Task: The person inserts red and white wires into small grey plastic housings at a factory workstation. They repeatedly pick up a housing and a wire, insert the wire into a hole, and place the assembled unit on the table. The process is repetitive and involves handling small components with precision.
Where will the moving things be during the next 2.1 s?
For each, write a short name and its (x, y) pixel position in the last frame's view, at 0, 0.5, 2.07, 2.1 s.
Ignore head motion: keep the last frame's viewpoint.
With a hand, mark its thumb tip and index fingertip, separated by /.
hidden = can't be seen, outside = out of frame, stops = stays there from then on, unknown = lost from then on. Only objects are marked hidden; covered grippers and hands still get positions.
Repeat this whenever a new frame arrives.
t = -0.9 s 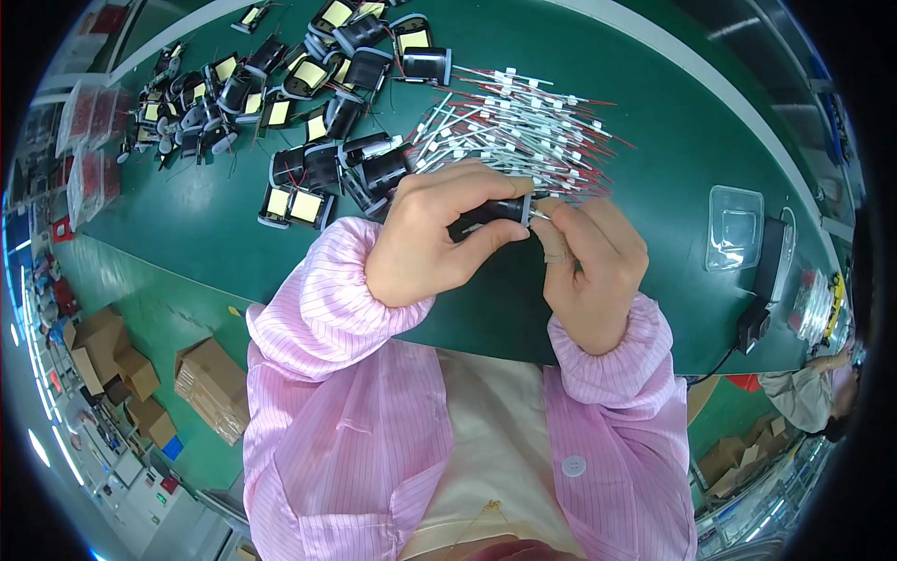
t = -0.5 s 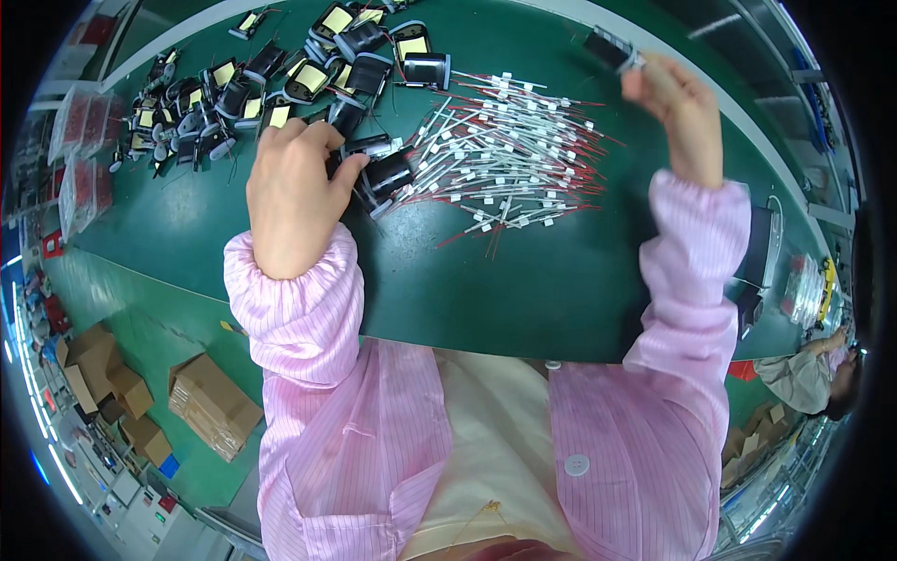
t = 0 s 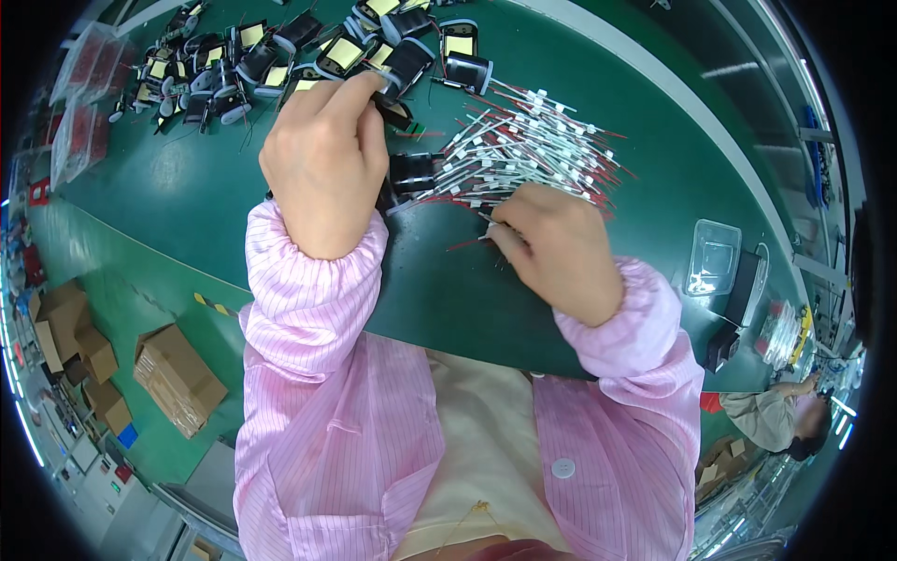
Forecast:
black housing with grey end cap: (391, 116) (351, 105) (484, 182) (485, 181)
red and white wire with connector: hidden (533, 236) (572, 249) (581, 246)
left hand: (365, 109)/(378, 90) (343, 87)/(364, 64) (506, 249)/(512, 241) (503, 246)/(509, 239)
right hand: (504, 231)/(509, 226) (535, 226)/(543, 220) (569, 255)/(574, 241) (578, 255)/(582, 238)

